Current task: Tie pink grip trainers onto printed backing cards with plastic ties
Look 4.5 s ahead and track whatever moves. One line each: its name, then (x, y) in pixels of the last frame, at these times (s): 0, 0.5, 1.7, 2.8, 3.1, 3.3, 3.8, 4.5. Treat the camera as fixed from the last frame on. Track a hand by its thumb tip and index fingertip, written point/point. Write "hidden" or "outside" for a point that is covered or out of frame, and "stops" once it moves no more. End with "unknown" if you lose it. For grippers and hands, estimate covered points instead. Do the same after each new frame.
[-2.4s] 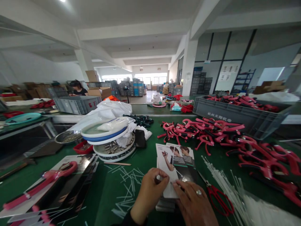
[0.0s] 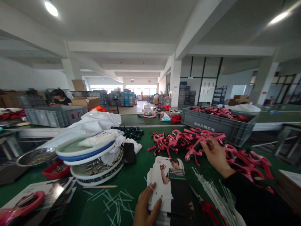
printed backing card: (169, 183) (171, 186) (173, 185) (173, 186) (171, 185) (172, 186) (172, 189) (171, 190)
pink grip trainer: (197, 149) (170, 166) (175, 161) (168, 185) (168, 184) (167, 183) (166, 187) (169, 188)
white plastic tie: (149, 184) (153, 190) (153, 190) (147, 183) (148, 185) (151, 182) (158, 182) (169, 174)
left hand: (158, 200)/(154, 185) (162, 207)/(157, 187) (162, 206)/(157, 187) (157, 191)/(151, 178) (158, 182)/(156, 181) (157, 180)/(156, 181) (155, 183)/(156, 183) unknown
right hand: (202, 142)/(204, 141) (170, 155)/(173, 157) (176, 159)/(180, 157) (179, 192)/(172, 186) (175, 194)/(170, 191) (171, 189)/(168, 191) (169, 183)/(167, 187) (172, 180)/(177, 178)

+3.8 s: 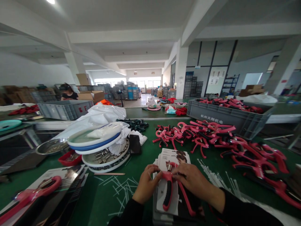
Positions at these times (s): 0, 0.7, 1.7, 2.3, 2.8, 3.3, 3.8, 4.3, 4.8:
printed backing card: (178, 179) (177, 180) (178, 181) (177, 180) (176, 172) (181, 169) (183, 171) (183, 172) (188, 174)
pink grip trainer: (172, 177) (175, 177) (175, 178) (175, 177) (173, 168) (177, 168) (183, 170) (182, 170) (183, 174)
white plastic tie: (164, 172) (175, 165) (178, 169) (176, 168) (171, 163) hidden hidden hidden hidden
right hand: (175, 173)/(173, 177) (178, 170)/(183, 169) (177, 173)/(182, 170) (176, 173)/(174, 167) (175, 167)/(172, 167) (179, 174)/(177, 178) (185, 179)/(181, 180) (187, 182)/(183, 183) (200, 194)/(189, 194)

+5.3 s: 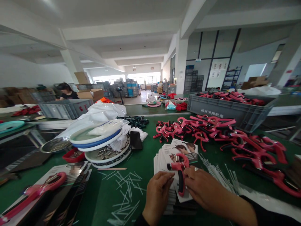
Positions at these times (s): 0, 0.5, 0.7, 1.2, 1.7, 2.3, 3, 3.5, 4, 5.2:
red-handled scissors: (221, 188) (221, 188) (221, 188) (221, 188) (221, 188) (221, 188) (221, 188) (221, 188) (221, 188) (212, 188)
white plastic tie: (173, 178) (181, 177) (181, 176) (180, 174) (180, 174) (180, 176) (184, 180) (175, 175) (171, 179) hidden
left hand: (170, 179)/(176, 174) (173, 178)/(179, 178) (172, 177)/(178, 176) (171, 177)/(177, 175) (171, 176)/(177, 175) (176, 179)/(180, 176) (179, 183)/(182, 181) (170, 175)/(172, 171) (169, 175)/(167, 167) (178, 180)/(176, 177)
right hand: (190, 186)/(185, 187) (185, 178)/(182, 179) (184, 179)/(181, 180) (184, 177)/(181, 180) (183, 177)/(180, 180) (181, 178)/(180, 182) (191, 179)/(189, 184) (187, 181)/(180, 183) (176, 180)/(175, 184) (220, 202)/(212, 194)

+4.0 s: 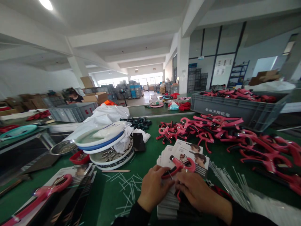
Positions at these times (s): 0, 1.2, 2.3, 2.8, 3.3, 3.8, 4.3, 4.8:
pink grip trainer: (182, 166) (178, 165) (179, 164) (178, 164) (178, 165) (177, 165) (176, 166) (175, 167)
red-handled scissors: (219, 193) (217, 191) (199, 165) (196, 169) (194, 172) (193, 174) (187, 166) (182, 168)
left hand: (172, 177)/(170, 169) (181, 184)/(179, 180) (173, 167)/(174, 172) (177, 169)/(178, 175) unknown
right hand: (180, 183)/(178, 188) (228, 207)/(219, 198) (202, 162)/(196, 162) unknown

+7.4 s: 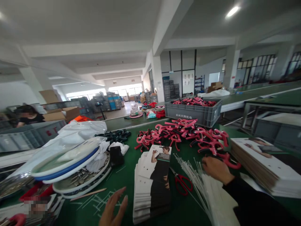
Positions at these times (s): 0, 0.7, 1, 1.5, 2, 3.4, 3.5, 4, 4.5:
printed backing card: (158, 164) (158, 164) (156, 164) (155, 166) (151, 167) (147, 164) (145, 163) (139, 158) (141, 161)
white plastic tie: hidden hidden (190, 158) (162, 155) (157, 148) (154, 153) stops
left hand: (125, 199)/(124, 189) (141, 169)/(138, 173) (141, 168)/(138, 174) (142, 175)/(139, 169) (142, 162)/(145, 160) (139, 163)/(137, 158) (139, 163)/(134, 158) (141, 161)/(126, 157) (140, 163)/(128, 160)
right hand: (204, 163)/(204, 166) (183, 162)/(183, 159) (186, 151)/(190, 158) (161, 156)/(163, 159) (159, 147)/(159, 150) (160, 149)/(163, 151) stops

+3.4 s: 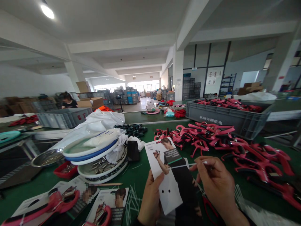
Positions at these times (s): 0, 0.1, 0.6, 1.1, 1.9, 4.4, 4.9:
printed backing card: (171, 173) (169, 171) (162, 163) (164, 167) (176, 174) hidden (179, 188)
white plastic tie: (187, 165) (187, 165) (186, 163) (187, 165) (185, 175) hidden hidden
left hand: (165, 172)/(160, 162) (165, 172)/(156, 161) (168, 171)/(148, 159) (166, 171)/(149, 162) (169, 173)/(159, 162) unknown
right hand: (197, 162)/(201, 165) (197, 162)/(201, 166) (196, 161)/(198, 166) (198, 164)/(202, 169) (183, 172)/(184, 176) (183, 197)/(177, 194) (181, 168)/(181, 173)

